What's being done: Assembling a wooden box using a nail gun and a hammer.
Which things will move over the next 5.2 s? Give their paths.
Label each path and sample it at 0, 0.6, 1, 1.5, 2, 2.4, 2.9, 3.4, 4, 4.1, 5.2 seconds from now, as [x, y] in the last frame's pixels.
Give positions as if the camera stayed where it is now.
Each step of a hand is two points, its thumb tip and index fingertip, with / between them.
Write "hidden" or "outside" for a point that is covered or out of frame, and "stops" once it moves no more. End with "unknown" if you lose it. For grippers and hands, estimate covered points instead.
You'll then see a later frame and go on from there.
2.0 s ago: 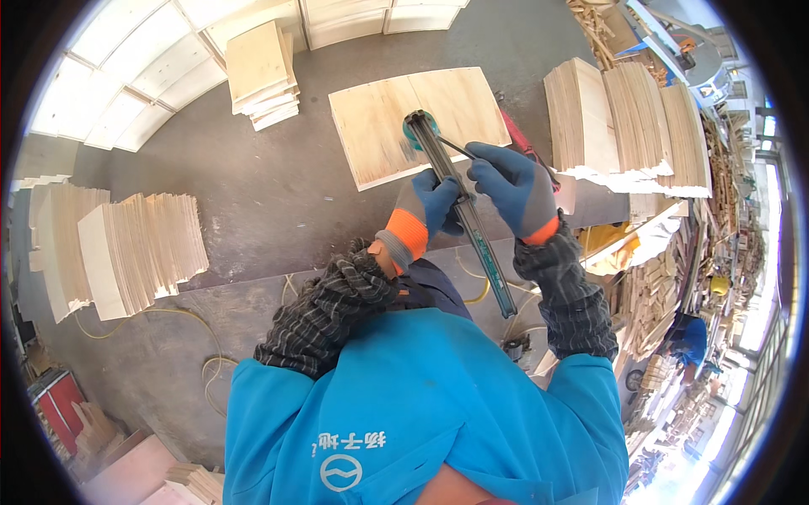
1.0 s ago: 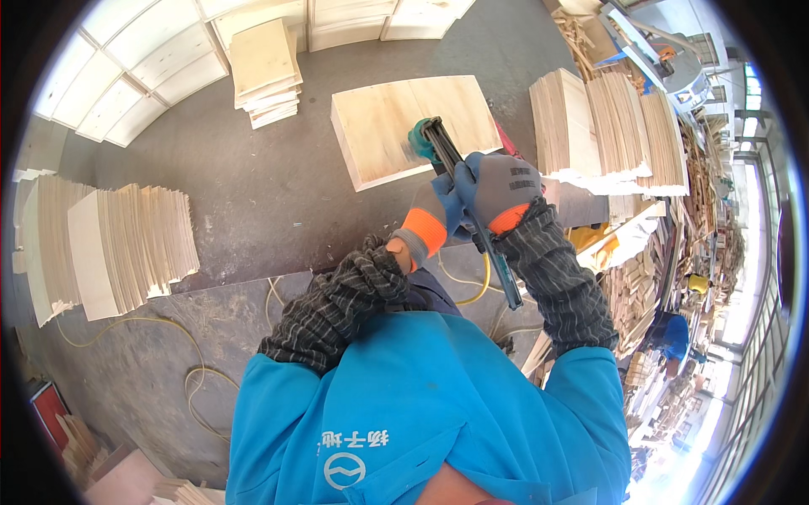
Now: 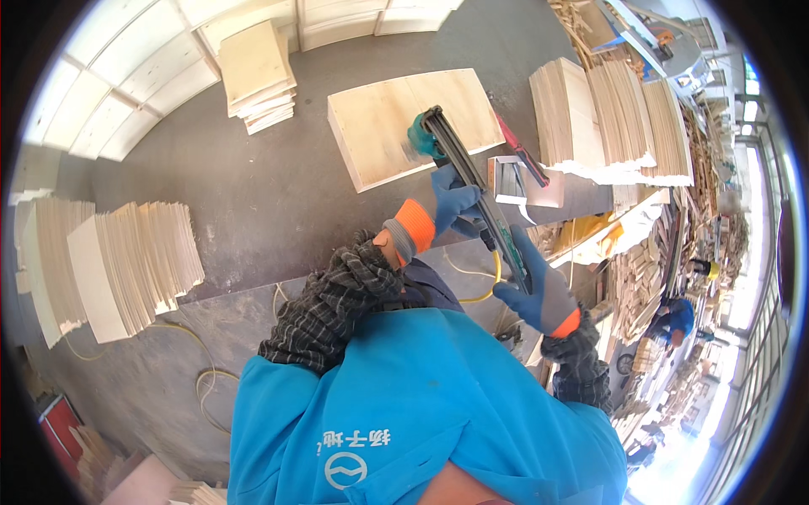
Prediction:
teal pneumatic nail gun: [453, 170] [429, 164] [424, 177] [402, 170] [494, 204] [535, 198] [428, 204] [426, 203] [424, 203] [425, 204] [436, 200]
left hand: [480, 188]/[484, 180] [411, 144]/[436, 148] [421, 168]/[425, 185] [405, 171]/[413, 177] [493, 260]/[489, 222] [355, 131]/[323, 125] [373, 131]/[348, 123] stops
right hand: [504, 281]/[517, 228] [509, 284]/[517, 244] [551, 234]/[560, 179] [542, 223]/[580, 183] [491, 237]/[485, 227] [527, 248]/[513, 234] [430, 227]/[420, 211] [426, 224]/[416, 208] [424, 224]/[416, 212] [424, 225]/[417, 212] [435, 222]/[427, 207]

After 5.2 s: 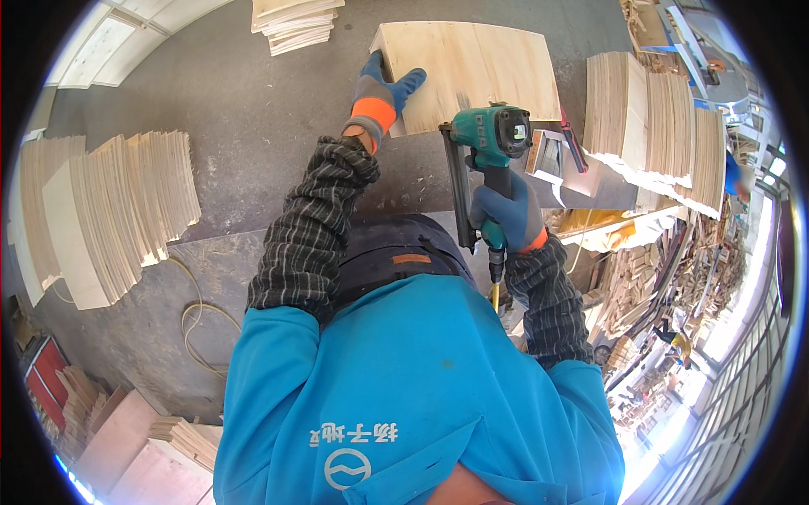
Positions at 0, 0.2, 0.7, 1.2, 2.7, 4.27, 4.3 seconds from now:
teal pneumatic nail gun: [488, 167] [489, 167] [506, 169] [490, 165] [483, 177] stops
plywood box: [465, 73] [467, 74] [469, 75] [471, 75] [498, 79] [486, 66] [483, 65]
red-handled claw hammer: [570, 139] [570, 139] [570, 139] [570, 139] [570, 139] [501, 163] [500, 161]
left hand: [424, 75]/[385, 58] [425, 75]/[388, 59] [423, 74]/[388, 58] [425, 74]/[390, 58] [407, 70]/[392, 54] [408, 49]/[391, 42] [408, 48]/[390, 42]
right hand: [485, 192]/[474, 170] [487, 193]/[474, 170] [503, 193]/[488, 171] [491, 188]/[478, 165] [485, 199]/[504, 172] [507, 201]/[510, 188] [499, 201]/[505, 187]

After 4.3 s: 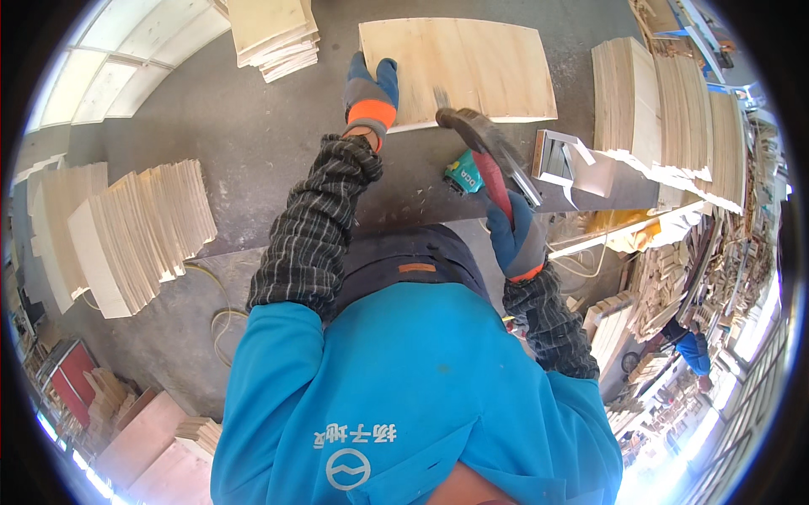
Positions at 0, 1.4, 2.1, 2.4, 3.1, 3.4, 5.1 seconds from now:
plywood box: [458, 69] [454, 72] [437, 68] [444, 68] hidden hidden hidden
red-handled claw hammer: [488, 168] [577, 145] [578, 121] stops
left hand: [391, 61]/[375, 56] [396, 66]/[374, 59] [376, 67]/[362, 71] [374, 70]/[367, 72] [412, 117]/[384, 82] [410, 142]/[383, 94] [413, 133]/[391, 94]
right hand: [491, 210]/[499, 194] [566, 165]/[571, 168] [504, 85]/[502, 83] [534, 83]/[512, 78] unknown

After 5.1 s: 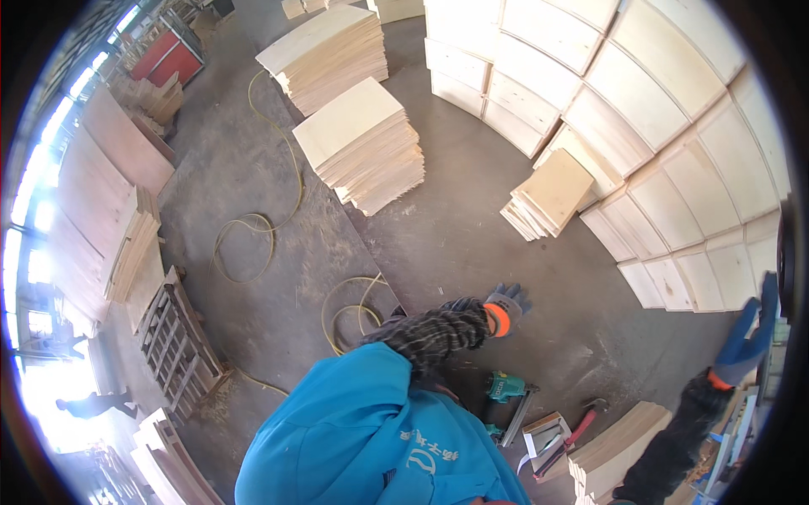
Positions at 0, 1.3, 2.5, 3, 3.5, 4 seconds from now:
short plywood panel: [346, 121] [366, 153] [476, 296] [473, 293] [475, 303] [482, 308]
long plywood panel: [622, 457] [622, 457] [622, 457] [635, 442] [599, 300] [542, 253]
left hand: [510, 333]/[529, 302] [330, 193]/[308, 171] [465, 288]/[471, 282] [459, 286]/[465, 278] [461, 299]/[469, 290] [469, 301]/[477, 295]
right hand: [744, 287]/[756, 262] [415, 157]/[439, 129] [582, 418]/[607, 426] [605, 477]/[611, 473] [588, 389]/[586, 368] [530, 315]/[534, 307]

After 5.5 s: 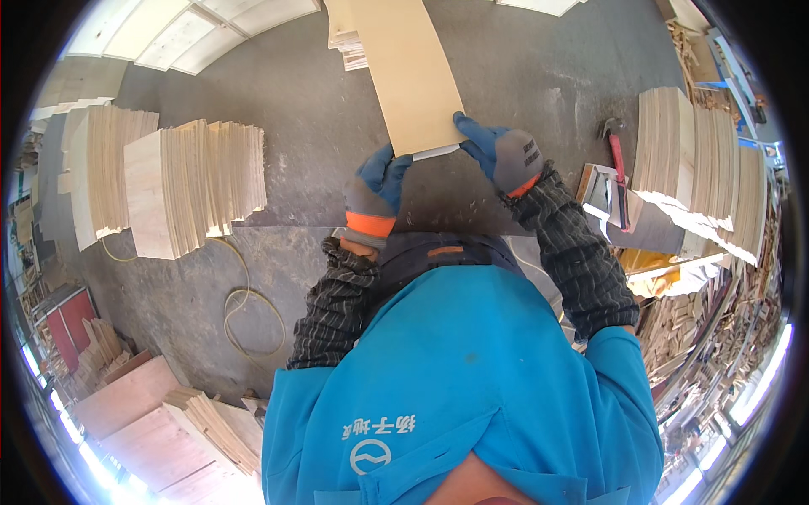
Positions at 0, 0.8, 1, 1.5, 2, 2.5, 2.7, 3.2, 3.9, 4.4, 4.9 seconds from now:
teal pneumatic nail gun: hidden hidden hidden hidden hidden hidden hidden [535, 197] [560, 185] [509, 173] [505, 173]
left hand: [406, 157]/[401, 144] [401, 158]/[399, 143] [403, 159]/[400, 144] [401, 163]/[399, 143] [403, 162]/[402, 147] [434, 162]/[427, 133] [433, 159]/[435, 140] [433, 157]/[434, 141] [443, 157]/[439, 141] [448, 156]/[441, 141] [449, 156]/[442, 142]
right hand: [468, 146]/[461, 117] [471, 150]/[462, 124] [471, 149]/[462, 125] [477, 151]/[461, 121] [479, 149]/[463, 118] [480, 153]/[463, 124] [478, 154]/[463, 125] [530, 218]/[551, 185] [556, 216]/[554, 210] [520, 213]/[519, 205] [519, 210]/[515, 198]

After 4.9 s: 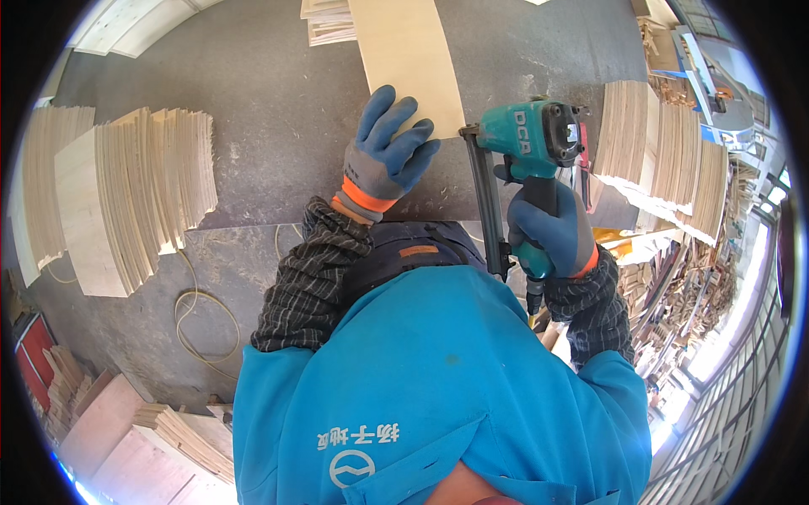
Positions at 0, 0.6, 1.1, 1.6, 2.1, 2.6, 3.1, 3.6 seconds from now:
teal pneumatic nail gun: [526, 177] [528, 177] [571, 187] [511, 187] [469, 181] [462, 180] [485, 179] [487, 181]
left hand: [433, 144]/[430, 130] [434, 143]/[430, 129] [408, 149]/[394, 116] [401, 149]/[394, 123] [398, 152]/[396, 125] [396, 153]/[395, 124] [400, 150]/[393, 127] [404, 148]/[396, 125]
right hand: [522, 209]/[510, 194] [525, 209]/[506, 180] [567, 220]/[549, 190] [507, 224]/[502, 216] [467, 222]/[459, 201] [457, 222]/[449, 201] [479, 216]/[474, 208] [481, 216]/[475, 206]

